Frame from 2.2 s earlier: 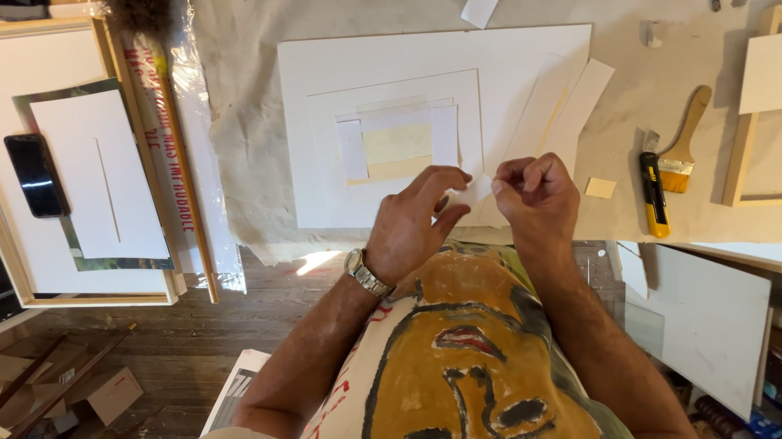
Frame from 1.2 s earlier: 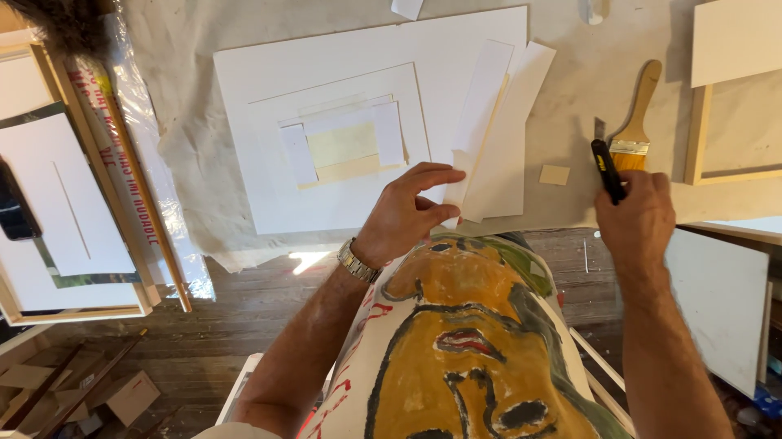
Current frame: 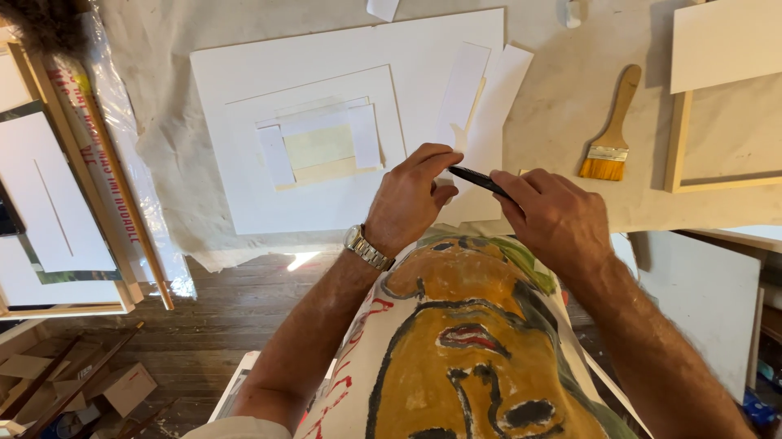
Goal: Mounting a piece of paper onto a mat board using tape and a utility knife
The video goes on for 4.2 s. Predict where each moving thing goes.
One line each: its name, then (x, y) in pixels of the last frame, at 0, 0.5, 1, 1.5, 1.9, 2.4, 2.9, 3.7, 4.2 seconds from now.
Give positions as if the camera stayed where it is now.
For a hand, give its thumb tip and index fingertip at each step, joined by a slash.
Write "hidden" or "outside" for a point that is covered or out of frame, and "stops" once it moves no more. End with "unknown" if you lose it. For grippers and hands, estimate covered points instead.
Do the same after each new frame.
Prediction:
black and yellow utility knife: (489, 184) (561, 174) (571, 186) stops
strip of white tape: (458, 140) (498, 165) (393, 176) (250, 189) (239, 178) (224, 163) (243, 159) (257, 159) (258, 159)
left hand: (452, 188)/(459, 158) (484, 189)/(492, 182) (375, 200)/(371, 190) (278, 207)/(245, 190) (250, 208)/(218, 194) (218, 184)/(183, 170) (244, 170)/(228, 167) (266, 169)/(241, 168) (267, 169)/(242, 168)
right hand: (506, 193)/(501, 179) (539, 181)/(533, 171) (403, 167)/(406, 158) (303, 137)/(282, 74) (251, 155)/(241, 144) (215, 157)/(220, 151) (234, 149)/(235, 142) (248, 151)/(242, 143) (248, 150)/(244, 145)

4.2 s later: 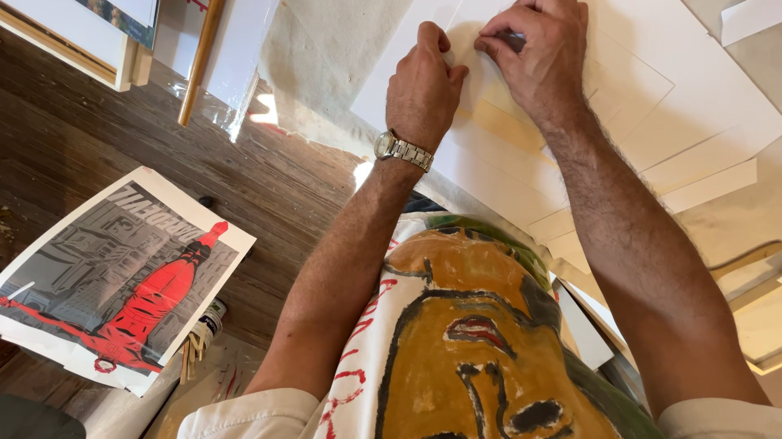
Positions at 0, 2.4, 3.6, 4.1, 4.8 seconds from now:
roll of white tape: hidden hidden (629, 240) (623, 278) (557, 255)
left hand: (459, 72)/(441, 50) (437, 94)/(420, 88) (636, 235)/(644, 217) (644, 312)/(718, 304) (588, 261)/(606, 255)

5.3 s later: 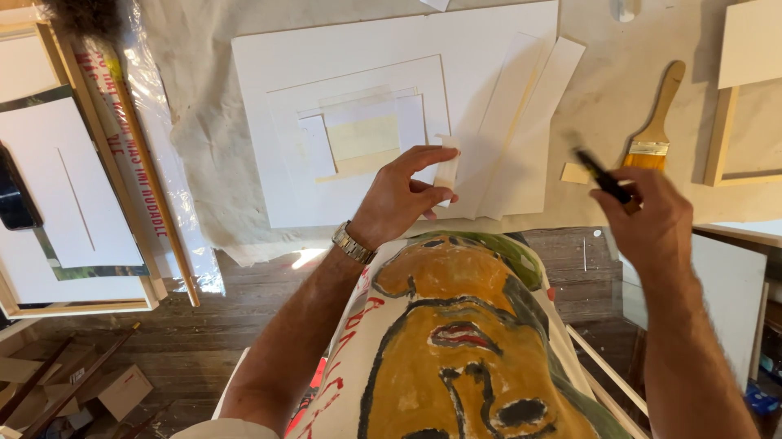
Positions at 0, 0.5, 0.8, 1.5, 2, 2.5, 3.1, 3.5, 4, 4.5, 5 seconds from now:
roll of white tape: (441, 204) (446, 197) (464, 192) (502, 178) (528, 169) stops
black and yellow utility knife: (607, 182) (500, 183) (493, 177) (618, 181) stops
white mat board with taped ink drawing: (363, 135) (363, 135) (363, 135) (363, 135) (369, 136) (380, 138) (349, 136) (340, 127) stops
strip of white tape: (447, 165) (448, 147) (451, 139) (554, 137) (361, 203) (332, 204) (227, 155) (228, 140) (276, 156) (276, 157) (260, 173)
left hand: (449, 192)/(458, 157) (451, 190)/(459, 151) (448, 185)/(457, 148) (545, 177)/(556, 162) (417, 205)/(366, 203) (382, 205)/(336, 204) (281, 177)/(231, 160) (273, 171)/(248, 147) (309, 193)/(309, 176) (308, 194)/(309, 179) (291, 208)/(275, 183)
right hand: (595, 193)/(614, 176) (518, 189)/(513, 180) (509, 187)/(508, 180) (596, 125)/(570, 128) (432, 65)/(428, 47) (460, 96)/(451, 89) (422, 189)/(427, 179) (411, 193)/(418, 183) (361, 191)/(358, 166) (363, 188)/(361, 167) (365, 182)/(371, 164)

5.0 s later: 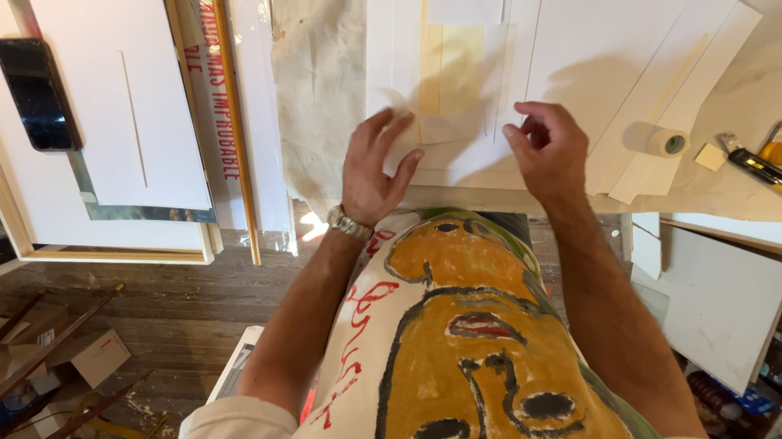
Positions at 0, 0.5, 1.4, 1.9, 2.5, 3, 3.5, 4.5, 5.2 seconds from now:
strip of white tape: (393, 100) hidden hidden hidden hidden hidden hidden (447, 202) (446, 174)
left hand: (419, 148)/(411, 114) (423, 168)/(424, 151) (420, 161)/(422, 137) (421, 160)/(422, 137) (421, 162)/(422, 140) (422, 161)/(423, 140) (421, 161)/(424, 140) (437, 199)/(444, 170) (434, 167)/(428, 151)
right hand: (503, 129)/(516, 108) (476, 141)/(485, 110) (478, 137)/(482, 111) (477, 137)/(482, 112) (478, 136)/(483, 111) (479, 135)/(482, 111) (480, 133)/(482, 110) (457, 209)/(460, 206) (458, 177)/(470, 176)

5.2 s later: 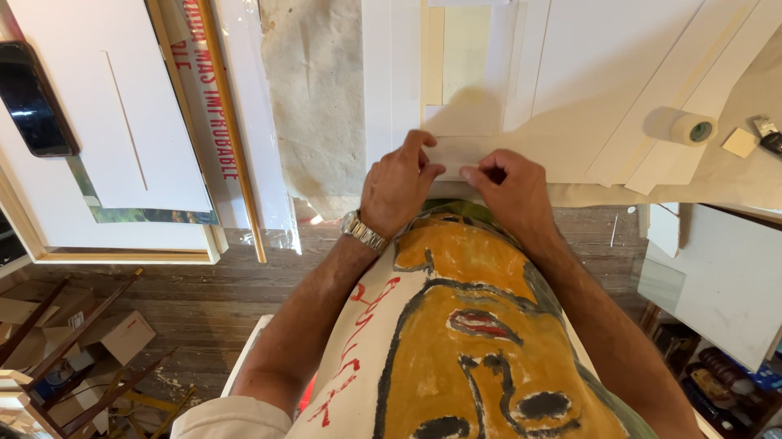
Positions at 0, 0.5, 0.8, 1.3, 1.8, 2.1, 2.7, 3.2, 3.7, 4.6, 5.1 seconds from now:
strip of white tape: (452, 171) (461, 141) (464, 116) (463, 123) (459, 134) (458, 132) (441, 139) (441, 139) (441, 139) hidden hidden
left hand: (439, 164)/(432, 147) (450, 135)/(442, 124) (454, 112)/(440, 97) (457, 118)/(442, 104) (449, 132)/(443, 126) (450, 130)/(444, 123) (410, 144)/(400, 127) (408, 143)/(401, 126) (408, 146)/(400, 130) (395, 95)/(377, 81) (392, 95)/(389, 89)
right hand: (464, 173)/(478, 171) (471, 138)/(487, 149) (474, 121)/(490, 132) (472, 125)/(491, 134) (468, 135)/(488, 141) (463, 132)/(487, 142) (469, 134)/(504, 130) (452, 145)/(481, 121) (471, 153)/(503, 130) (541, 73)/(548, 68) (548, 71)/(561, 69)

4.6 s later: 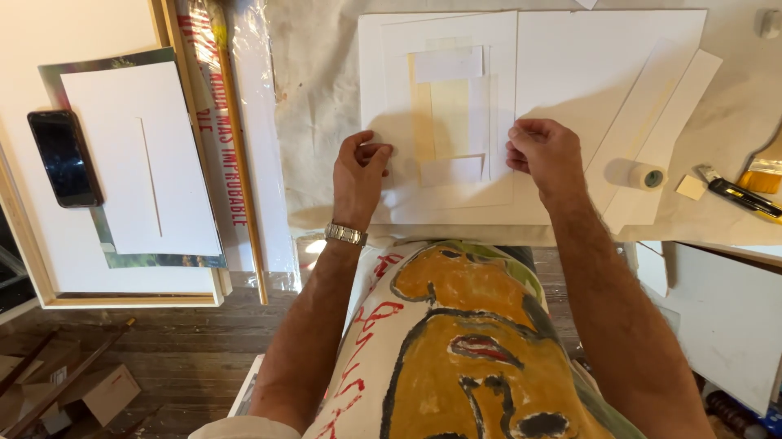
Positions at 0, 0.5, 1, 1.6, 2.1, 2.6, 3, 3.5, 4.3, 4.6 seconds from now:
white mat board with taped ink drawing: (445, 117) (445, 122) (458, 123) (506, 198) (504, 159) (506, 181) (472, 147) (472, 141) (464, 142) (471, 130)
left hand: (388, 150)/(373, 139) (386, 151)/(383, 145) (380, 143)/(389, 142) (386, 203)/(373, 218) (399, 170)/(391, 188) (379, 157)/(390, 157) (383, 167)/(390, 146) (373, 159)/(390, 142) (374, 153)/(399, 132) (381, 154)/(397, 126)
right hand: (512, 132)/(518, 127) (517, 130)/(528, 128) (523, 130)/(527, 124) (630, 200)/(640, 216) (613, 167)/(616, 177) (625, 171)/(600, 167) (558, 170)/(560, 144) (557, 165)/(554, 148) (537, 176)/(552, 145) (534, 171)/(546, 147)

